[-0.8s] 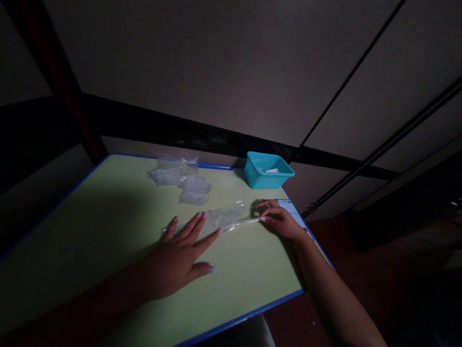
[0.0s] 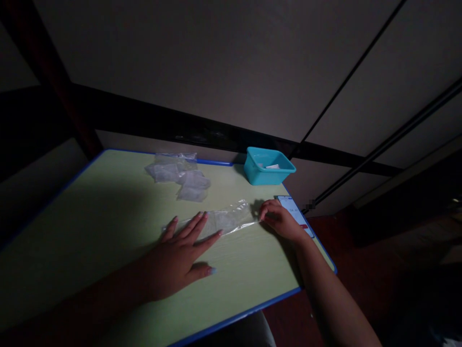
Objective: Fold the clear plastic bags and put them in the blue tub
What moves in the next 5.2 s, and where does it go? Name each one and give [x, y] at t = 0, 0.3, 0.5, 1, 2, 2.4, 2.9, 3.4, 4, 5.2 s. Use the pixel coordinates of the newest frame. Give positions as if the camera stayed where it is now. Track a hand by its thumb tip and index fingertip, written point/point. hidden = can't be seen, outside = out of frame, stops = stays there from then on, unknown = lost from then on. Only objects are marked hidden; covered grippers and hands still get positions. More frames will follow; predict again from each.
clear plastic bag: [217, 222] [219, 224] [222, 229] [223, 233] [221, 236] [215, 239] [212, 244] [215, 244] [217, 240] [219, 235]
left hand: [211, 268]/[221, 235] [211, 272]/[223, 237] [215, 278]/[228, 242] unknown
right hand: [261, 218]/[261, 221] [269, 212]/[261, 213] [262, 210]/[262, 213] [260, 219]/[266, 223] [253, 217]/[252, 211] [236, 226]/[236, 221] [226, 225]/[227, 227] [225, 224]/[224, 225] [212, 280]/[208, 237] [258, 239]/[256, 216]

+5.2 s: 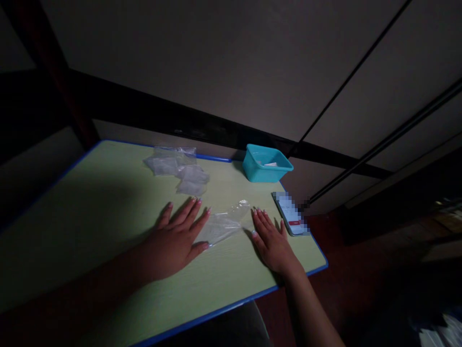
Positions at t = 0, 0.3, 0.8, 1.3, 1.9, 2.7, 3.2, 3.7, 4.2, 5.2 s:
clear plastic bag: [217, 228] [217, 229] [217, 228] [216, 228] [215, 233] [211, 236] [208, 239] [212, 240] [215, 238] [222, 225]
left hand: [208, 245]/[210, 214] [208, 243]/[209, 214] [208, 246]/[210, 214] [209, 246]/[210, 214] [207, 251]/[214, 219] [193, 240]/[181, 234] [195, 242]/[183, 243] [207, 237]/[203, 231] unknown
right hand: [255, 233]/[254, 212] [240, 251]/[240, 220] [246, 249]/[243, 221] [254, 239]/[251, 216] [253, 216]/[253, 203] [212, 263]/[216, 210] [207, 260]/[214, 209] [207, 262]/[213, 210] [208, 271]/[210, 211] [232, 235]/[238, 243]

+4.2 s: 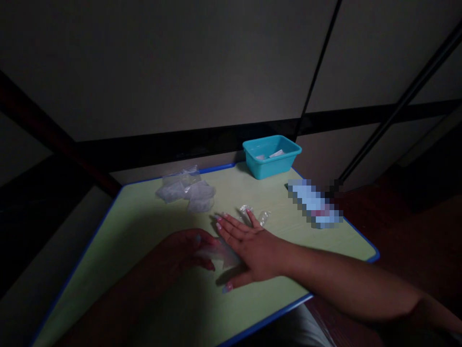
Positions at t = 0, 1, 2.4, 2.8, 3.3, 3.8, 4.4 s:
clear plastic bag: [227, 254] [232, 237] [241, 233] [240, 230] [239, 229] [239, 229] [236, 222]
right hand: [226, 289]/[216, 226] [239, 249]/[249, 256] [251, 211]/[252, 216] [252, 210]/[250, 213] [250, 208]/[252, 212] [247, 208]/[248, 211] [247, 208]/[248, 210]

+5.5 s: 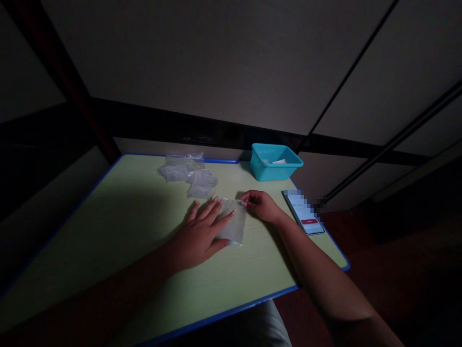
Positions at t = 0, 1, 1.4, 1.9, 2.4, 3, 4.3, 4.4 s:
clear plastic bag: [232, 223] [231, 222] [231, 222] [231, 222] [231, 220] [231, 219] [231, 212] [231, 212]
right hand: [242, 205]/[239, 203] [243, 206]/[241, 202] [240, 206]/[246, 207] [245, 207]/[244, 207] [245, 205]/[244, 206] [244, 203]/[244, 202] [243, 201]/[243, 192] [243, 201]/[242, 191]

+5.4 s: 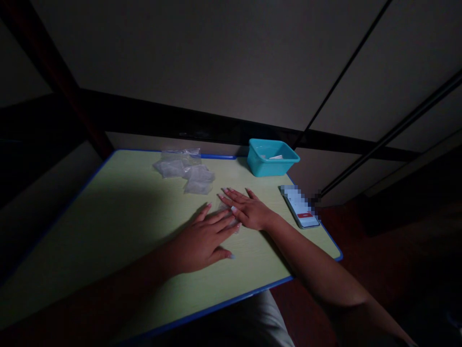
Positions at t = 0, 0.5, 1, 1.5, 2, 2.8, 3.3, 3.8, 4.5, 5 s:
clear plastic bag: [227, 210] [226, 214] [228, 217] [224, 220] [225, 218] [228, 213] [229, 212] [228, 211] [228, 211] [228, 205]
left hand: [232, 256]/[241, 228] [232, 264]/[239, 234] [235, 268]/[238, 236] [235, 267]/[239, 236] [235, 266]/[240, 235] [234, 267]/[241, 236] [234, 268]/[241, 235] [227, 257]/[236, 234] [221, 248]/[225, 241] [210, 221]/[221, 215]
right hand: [231, 211]/[220, 197] [231, 210]/[220, 197] [230, 211]/[221, 196] [228, 220]/[214, 207] [227, 215]/[215, 203] [230, 203]/[220, 191] [230, 200]/[222, 188] unknown

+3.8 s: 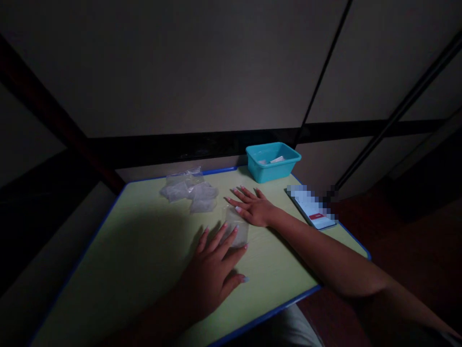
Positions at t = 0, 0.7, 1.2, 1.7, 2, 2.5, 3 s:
clear plastic bag: [235, 226] [235, 226] [232, 220] [223, 214] [225, 216] [224, 226] [222, 227]
left hand: [240, 276]/[247, 249] [233, 266]/[238, 258] [216, 242]/[227, 232] [188, 214]/[200, 208] [192, 211]/[201, 209] [199, 217]/[208, 216] [203, 222]/[210, 217]

